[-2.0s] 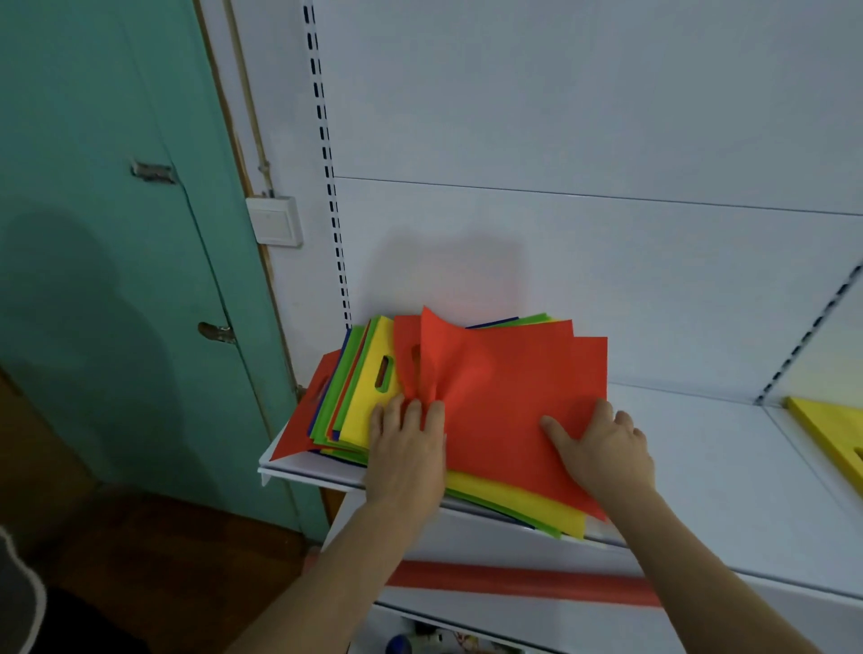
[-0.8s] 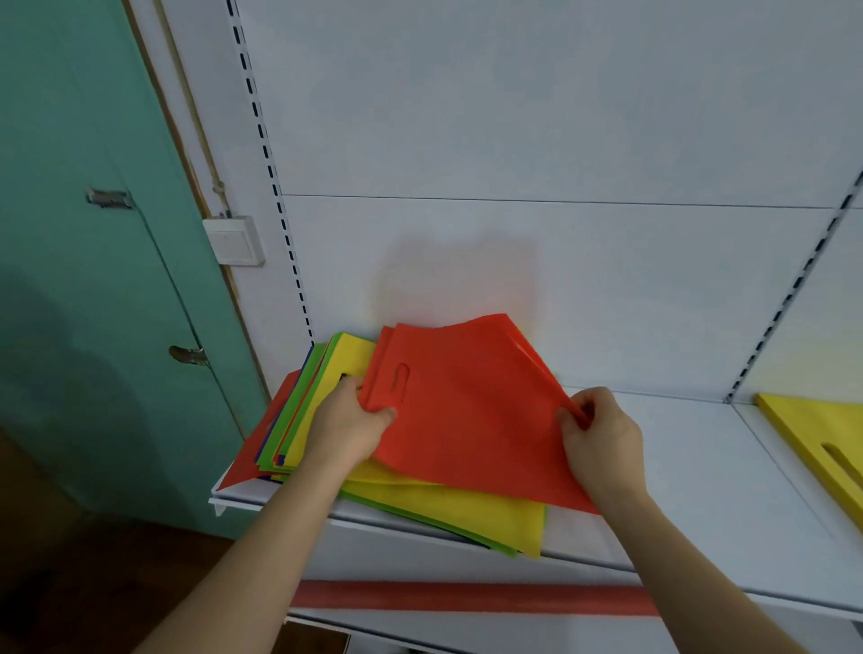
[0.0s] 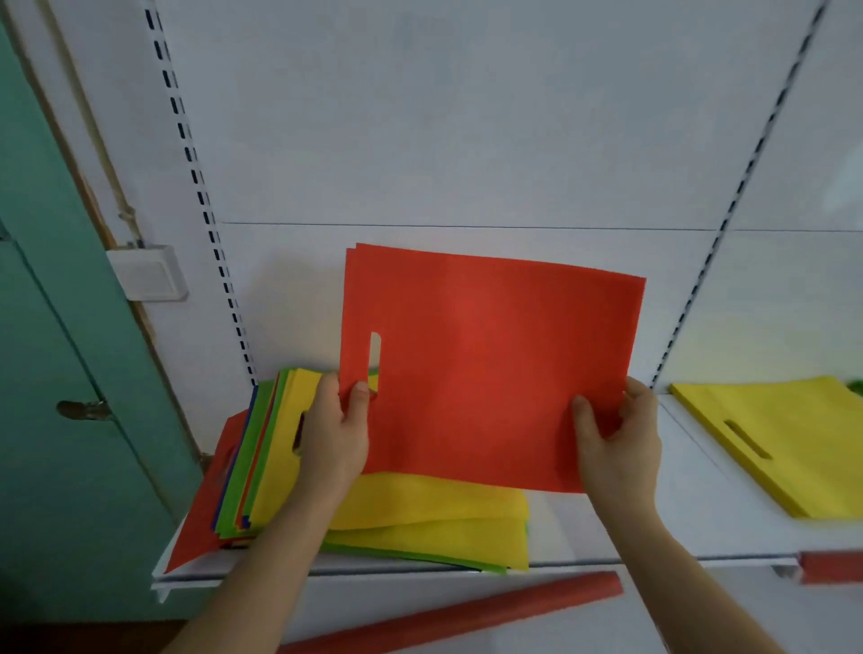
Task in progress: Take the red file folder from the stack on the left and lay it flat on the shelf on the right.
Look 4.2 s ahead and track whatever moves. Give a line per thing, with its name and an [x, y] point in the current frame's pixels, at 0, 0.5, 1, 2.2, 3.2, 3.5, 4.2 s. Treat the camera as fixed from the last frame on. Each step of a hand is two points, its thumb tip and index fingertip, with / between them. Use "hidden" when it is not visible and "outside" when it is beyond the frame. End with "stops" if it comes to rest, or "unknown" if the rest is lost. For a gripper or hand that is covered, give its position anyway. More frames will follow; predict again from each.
red fabric folders with handle slot: [488, 368] [736, 430] outside outside outside outside outside
left hand: [360, 384]/[366, 387] [566, 390]/[565, 375] outside outside outside outside outside
right hand: [581, 404]/[608, 388] outside outside outside outside outside outside

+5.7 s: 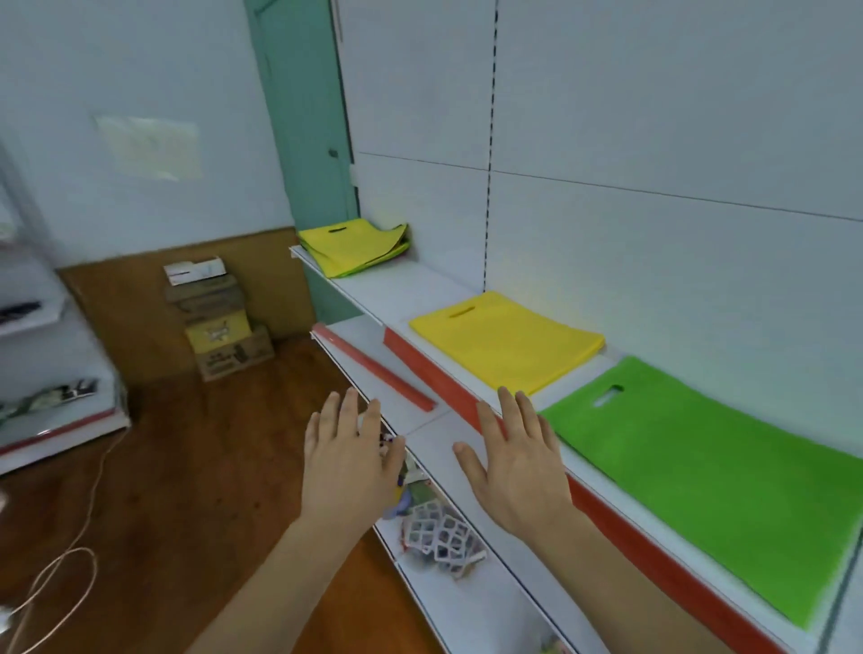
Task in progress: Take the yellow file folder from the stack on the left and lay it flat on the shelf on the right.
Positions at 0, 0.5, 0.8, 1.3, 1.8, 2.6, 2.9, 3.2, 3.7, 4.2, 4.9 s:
yellow fabric folders with handle slot: [353, 244] [353, 244] [353, 244] [353, 244] [353, 244] [360, 253] [362, 253] [370, 257] [374, 261] [371, 221] [390, 270]
left hand: [399, 439]/[375, 406] [299, 349]/[284, 331] [272, 308]/[264, 295] [293, 269]/[289, 259] [323, 250]/[324, 243] [334, 253]/[341, 245] [332, 253]/[338, 251] [333, 257]/[344, 245] [331, 244]/[340, 228] [334, 221]/[337, 205] [361, 238]/[365, 228]
right hand: [460, 443]/[485, 409] [348, 343]/[371, 326] [322, 310]/[348, 300] [326, 272]/[349, 267] [345, 252]/[368, 250] [361, 259]/[378, 269] [362, 259]/[379, 270] [368, 261]/[393, 266] [389, 272]/[405, 270] [358, 230]/[367, 239] [356, 299]/[360, 282]

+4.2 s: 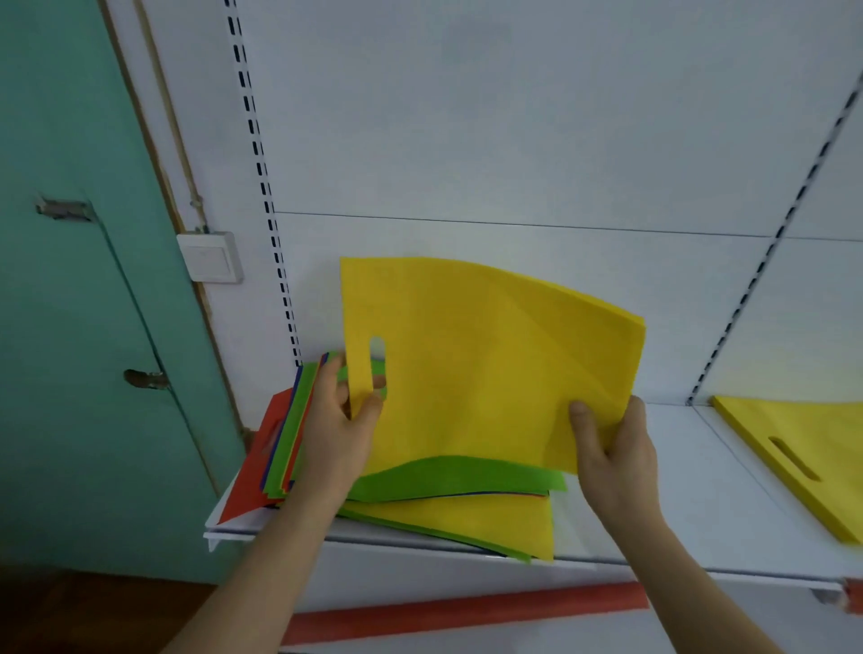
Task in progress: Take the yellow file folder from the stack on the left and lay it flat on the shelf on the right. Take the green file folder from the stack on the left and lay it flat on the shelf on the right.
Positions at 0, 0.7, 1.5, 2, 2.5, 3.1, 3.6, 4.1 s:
yellow fabric folders with handle slot: [485, 364] [733, 464] outside outside outside [758, 425] stops
left hand: [376, 398]/[361, 357] [576, 421]/[567, 395] [816, 497]/[803, 457] [785, 482]/[753, 453] [830, 489]/[772, 442] [770, 520]/[710, 486] [572, 564]/[509, 526] [423, 476]/[374, 455]
right hand: [582, 409]/[597, 418] outside outside outside outside outside [679, 558]/[667, 505] [513, 458]/[516, 423]

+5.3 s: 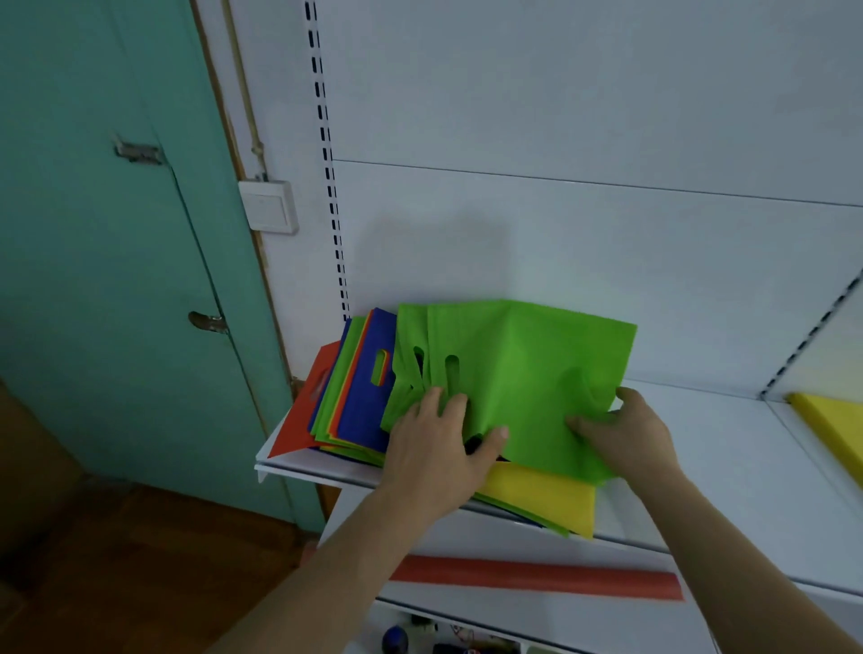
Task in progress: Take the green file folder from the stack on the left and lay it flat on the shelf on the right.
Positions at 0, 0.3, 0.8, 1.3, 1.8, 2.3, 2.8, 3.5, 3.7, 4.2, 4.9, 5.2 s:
green fabric folders with handle slot: [519, 384] [531, 381] [539, 372] [572, 309] [614, 332] outside outside outside outside outside outside outside
left hand: [498, 428]/[461, 403] [499, 421]/[459, 406] [451, 391]/[419, 368] [444, 314]/[451, 314] [476, 322]/[482, 321] [724, 426]/[746, 414] outside outside outside outside outside outside
right hand: [571, 425]/[611, 402] [594, 388]/[636, 379] [620, 390]/[620, 390] [657, 366]/[665, 360] [744, 409]/[794, 367] outside outside outside outside outside outside outside

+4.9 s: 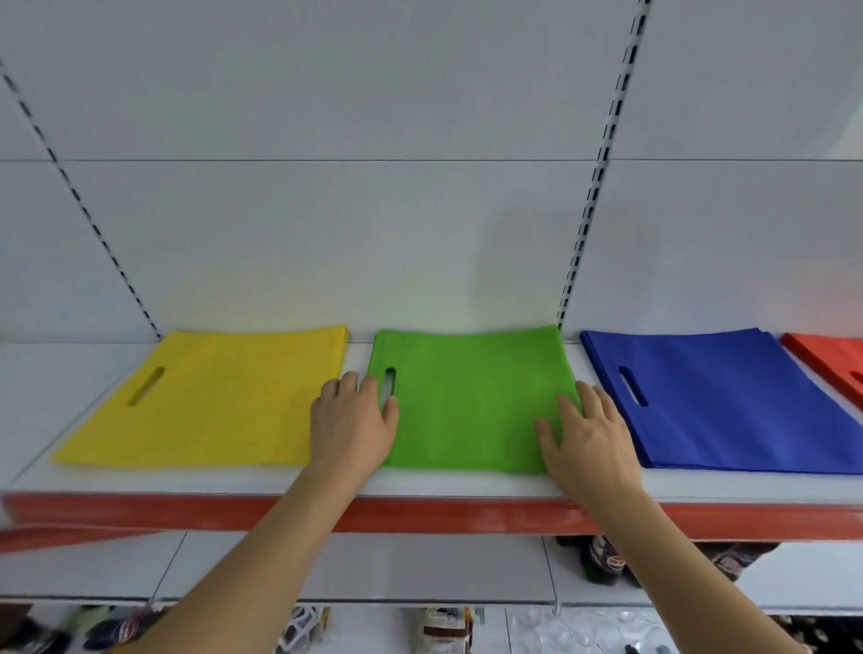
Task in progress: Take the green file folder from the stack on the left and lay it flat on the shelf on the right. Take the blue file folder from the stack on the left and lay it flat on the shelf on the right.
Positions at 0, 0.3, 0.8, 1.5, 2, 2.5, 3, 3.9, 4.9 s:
green fabric folders with handle slot: [472, 398] [455, 383] stops
left hand: [390, 399]/[370, 388] [348, 427]/[323, 396] [63, 511]/[41, 466] outside outside outside outside outside outside
right hand: [541, 423]/[565, 404] [460, 429]/[483, 403] [188, 491]/[245, 429] outside outside outside outside outside outside

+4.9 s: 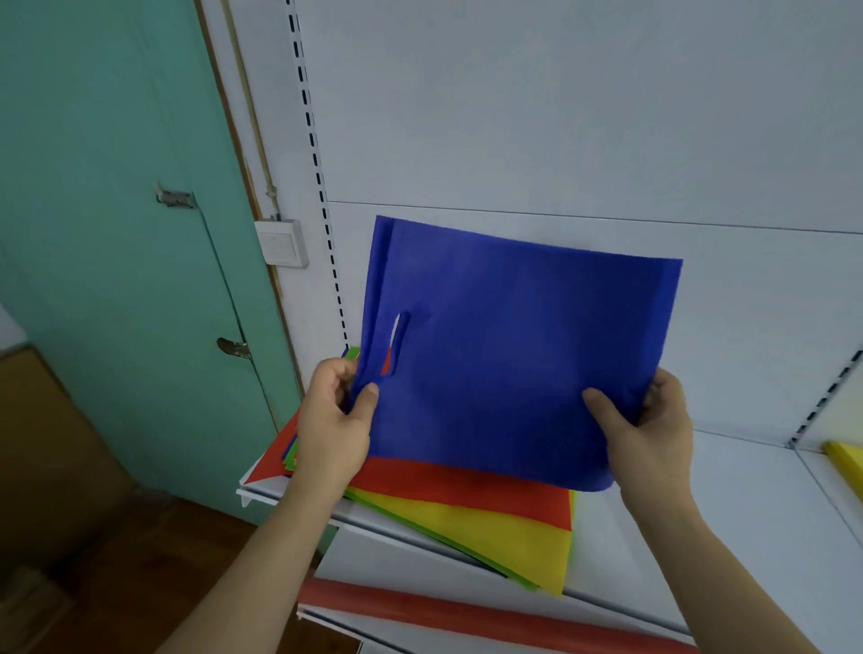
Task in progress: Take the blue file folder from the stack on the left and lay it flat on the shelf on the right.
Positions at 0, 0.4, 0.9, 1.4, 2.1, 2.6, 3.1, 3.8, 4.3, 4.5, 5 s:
blue fabric folders with handle slot: [512, 351] [505, 354] [600, 406] outside hidden hidden hidden outside outside outside outside
left hand: [374, 387]/[367, 373] [376, 368]/[383, 362] [456, 375]/[468, 377] outside outside outside outside outside outside outside outside
right hand: [590, 393]/[626, 375] [615, 398]/[622, 403] [763, 499]/[812, 491] outside unknown

